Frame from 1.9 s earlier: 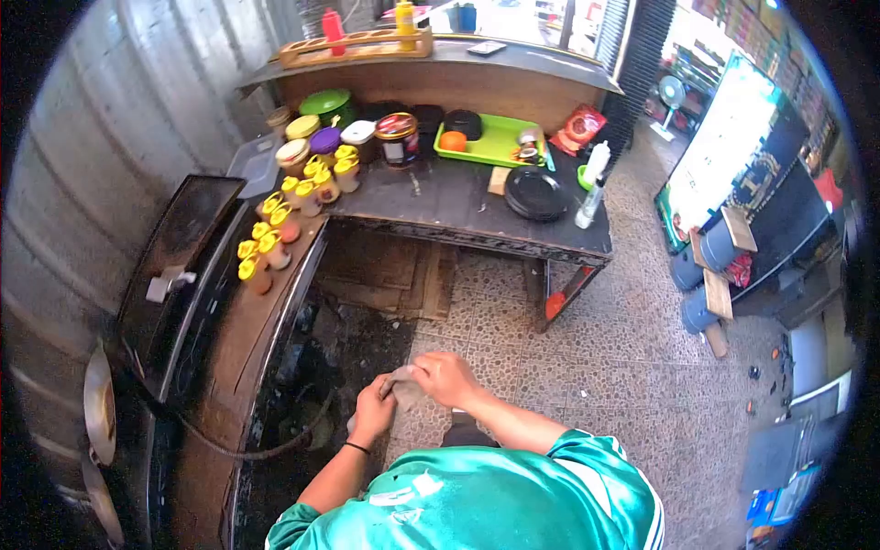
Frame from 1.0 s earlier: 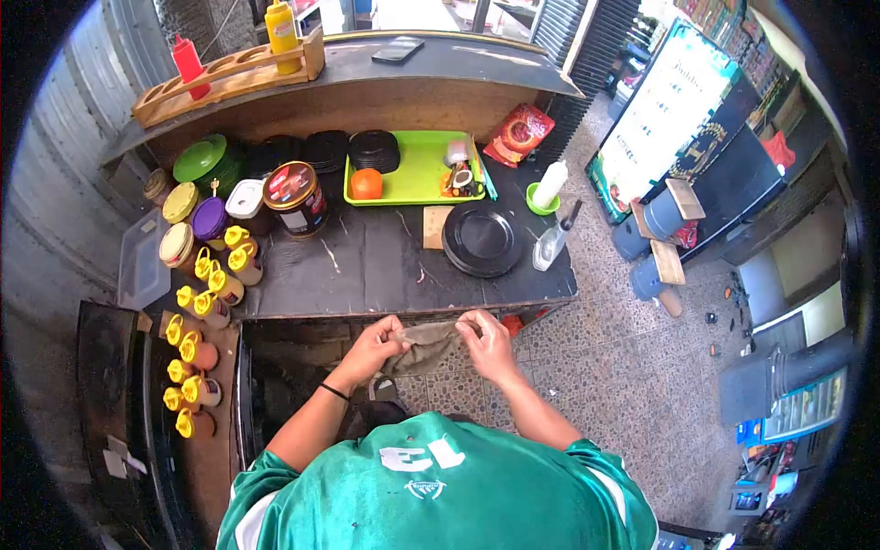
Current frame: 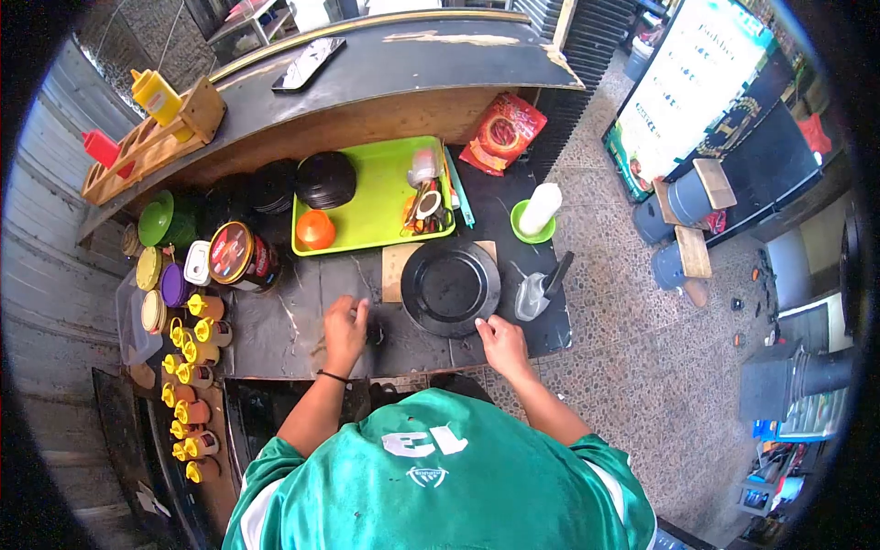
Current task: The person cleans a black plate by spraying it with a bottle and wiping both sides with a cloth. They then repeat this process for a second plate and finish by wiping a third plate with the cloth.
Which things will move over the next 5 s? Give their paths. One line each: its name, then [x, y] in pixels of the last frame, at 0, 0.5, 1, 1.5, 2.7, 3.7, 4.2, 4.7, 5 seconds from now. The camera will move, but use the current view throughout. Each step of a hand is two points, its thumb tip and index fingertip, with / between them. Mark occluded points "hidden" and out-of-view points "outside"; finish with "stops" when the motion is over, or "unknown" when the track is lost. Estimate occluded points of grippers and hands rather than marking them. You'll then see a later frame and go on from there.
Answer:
grey-brown cloth: [344, 355] [333, 337] stops
smartphone: [308, 65] [308, 65] [308, 65] [323, 47] [309, 58] [301, 59] [308, 59] [298, 54] [282, 68]
left hand: [363, 305]/[352, 302] [410, 289]/[397, 273] [291, 146]/[288, 137] [330, 52]/[311, 23] [290, 85]/[287, 41] [282, 82]/[278, 40] [305, 68]/[296, 31] [298, 56]/[288, 29] [315, 160]/[319, 162]
right hand: [479, 323]/[488, 330] [477, 309]/[495, 309] [475, 307]/[496, 304] [463, 291]/[475, 291] [461, 274]/[469, 274] [454, 275]/[461, 275] [451, 272]/[457, 272] [460, 278]/[466, 277] [453, 263]/[456, 265]

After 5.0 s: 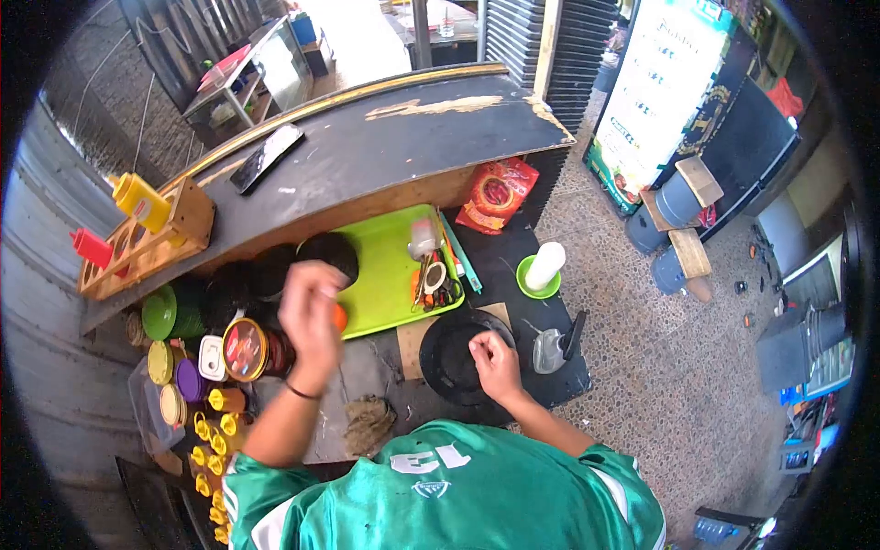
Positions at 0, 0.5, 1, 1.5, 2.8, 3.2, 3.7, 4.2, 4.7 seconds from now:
left hand: [329, 282]/[333, 282] [407, 347]/[416, 347] [432, 361]/[425, 352] [380, 353]/[380, 352] [316, 340]/[305, 330] [316, 335]/[303, 325] [319, 337]/[306, 325] [321, 336]/[309, 323] [335, 328]/[323, 312]
right hand: [473, 343]/[476, 344] [417, 258]/[410, 268] [425, 268]/[421, 274] [427, 326]/[432, 320] [467, 285]/[475, 273] [480, 282]/[486, 270] [471, 269]/[479, 259] [390, 290]/[386, 268] [429, 275]/[428, 254]

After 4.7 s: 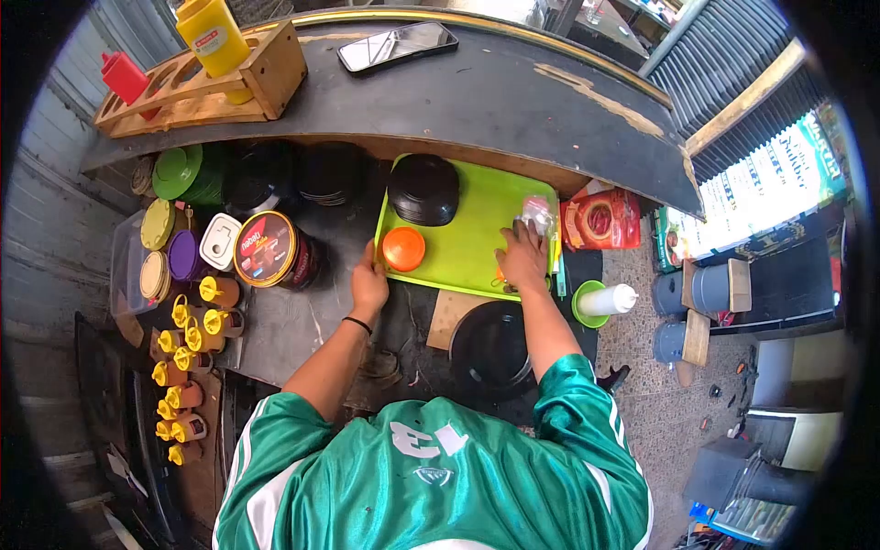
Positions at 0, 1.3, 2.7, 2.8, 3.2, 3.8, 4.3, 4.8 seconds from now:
red sauce pouch: [601, 220] [601, 220] [600, 251] [608, 244] [610, 234] [592, 202] stops
left hand: [378, 264]/[371, 239] [382, 264]/[375, 246] [354, 277]/[353, 266] [356, 279]/[354, 268] [357, 283]/[355, 272] stops
right hand: [499, 252]/[507, 229] [566, 219]/[570, 232] [622, 268]/[633, 259] [637, 255]/[652, 242] [637, 217]/[640, 211] [617, 193]/[620, 187] [626, 186]/[636, 182] [635, 186]/[639, 174]

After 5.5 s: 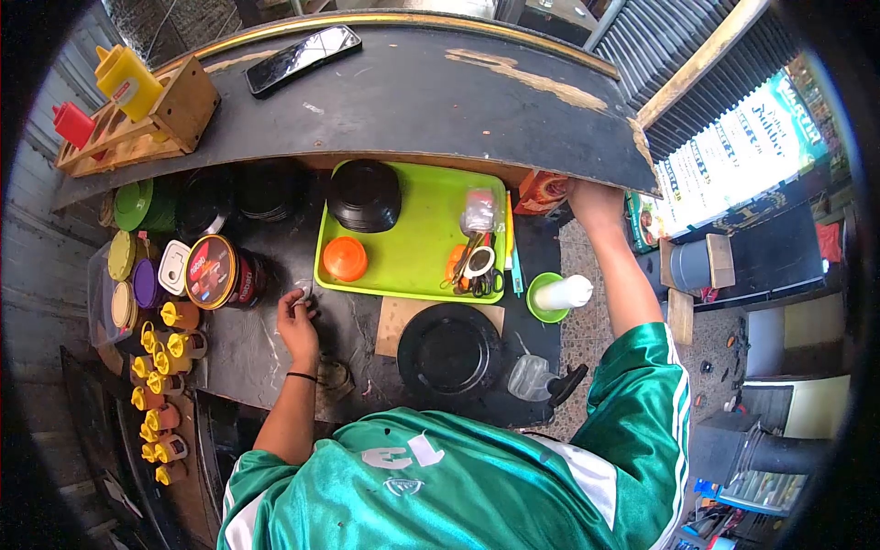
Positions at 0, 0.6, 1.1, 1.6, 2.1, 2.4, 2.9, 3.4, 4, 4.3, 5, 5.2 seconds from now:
small black plate: [270, 188] [270, 188] [270, 188] [270, 188] [270, 188] [270, 188] [269, 201] [260, 204] [280, 200] [439, 212] [426, 208] [424, 206]
left hand: [299, 301]/[301, 292] [299, 295]/[297, 293] [302, 290]/[300, 285] [264, 226]/[267, 229] [265, 195]/[268, 209] [270, 200]/[272, 207] [267, 208]/[263, 214] [253, 232]/[264, 233] [266, 279]/[260, 267] [272, 252]/[268, 242] [287, 236]/[278, 203] [286, 233]/[280, 205]
right hand: [579, 168]/[583, 152] [543, 223]/[548, 207] [460, 230]/[474, 219] [344, 219]/[350, 218] [301, 199]/[306, 200] [306, 203]/[313, 205] [290, 219]/[296, 216] [281, 242]/[263, 218] [304, 200]/[314, 190] [469, 183]/[473, 184] [430, 201]/[439, 179] [422, 220]/[425, 189]

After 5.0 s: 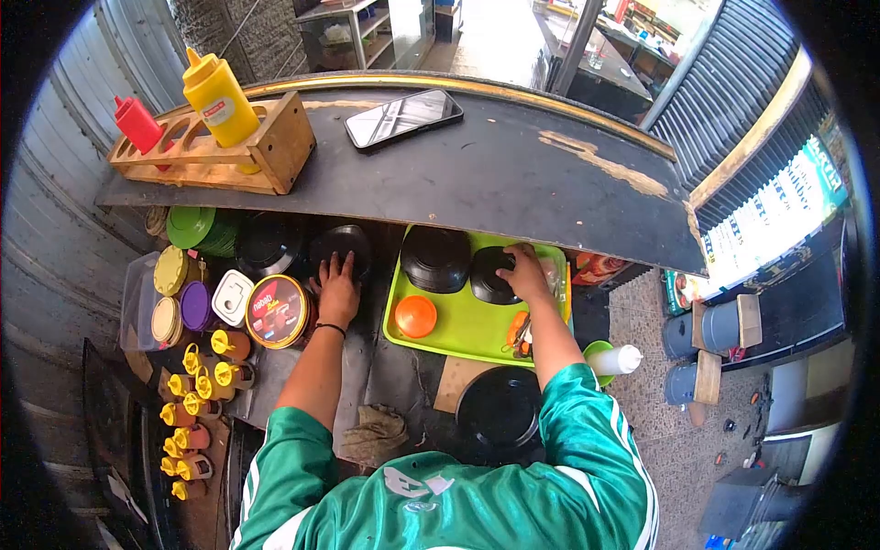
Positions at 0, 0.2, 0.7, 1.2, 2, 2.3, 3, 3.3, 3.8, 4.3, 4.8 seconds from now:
small clear plastic bag: [549, 274] [549, 274] [561, 278] [563, 278] [570, 277] [566, 276] stops
right hand: [500, 269]/[509, 248] [492, 286]/[496, 257] [522, 302]/[530, 270] [526, 303]/[528, 279] [537, 281]/[535, 272] [531, 299]/[527, 297] [529, 297]/[528, 293] [534, 311]/[526, 305] [550, 315]/[546, 312] [550, 303]/[549, 299] [514, 300]/[514, 285]

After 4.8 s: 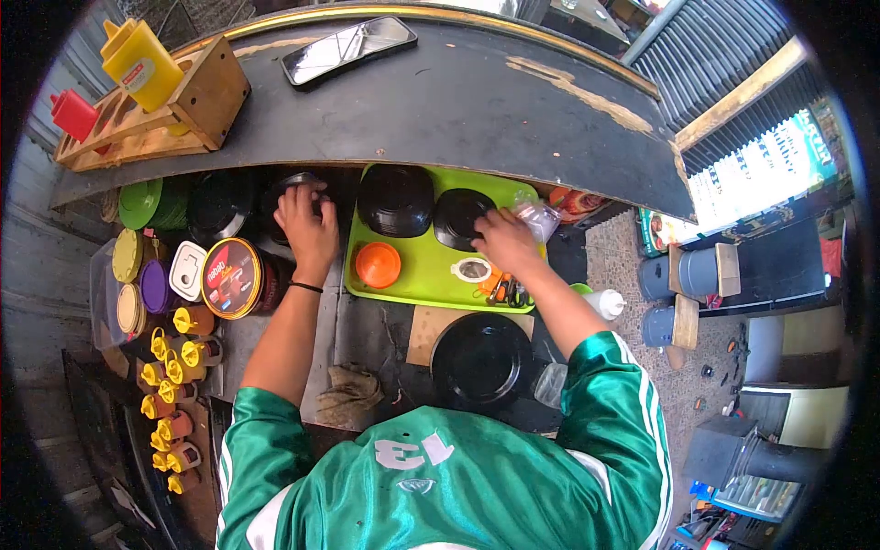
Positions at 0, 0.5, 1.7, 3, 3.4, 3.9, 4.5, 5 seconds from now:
small black plate: [463, 219] [472, 214] [467, 190] [464, 206] [465, 209] [462, 216] [462, 216] hidden
small black plate: [297, 197] [295, 193] [292, 194] [292, 199] [292, 203] [395, 212] [488, 207] [467, 211]
left hand: [324, 200]/[321, 185] [310, 204]/[307, 191] [315, 200]/[311, 189] [324, 227]/[315, 191] [322, 215]/[313, 196] [361, 230]/[364, 206] [335, 231]/[346, 209] [308, 218]/[306, 212]
right hand: [483, 242]/[483, 226] [449, 250]/[444, 207] [478, 172]/[470, 155] [443, 237]/[453, 199] [459, 233]/[470, 207] [424, 242]/[418, 232] [507, 213]/[522, 202] [485, 217]/[500, 213]

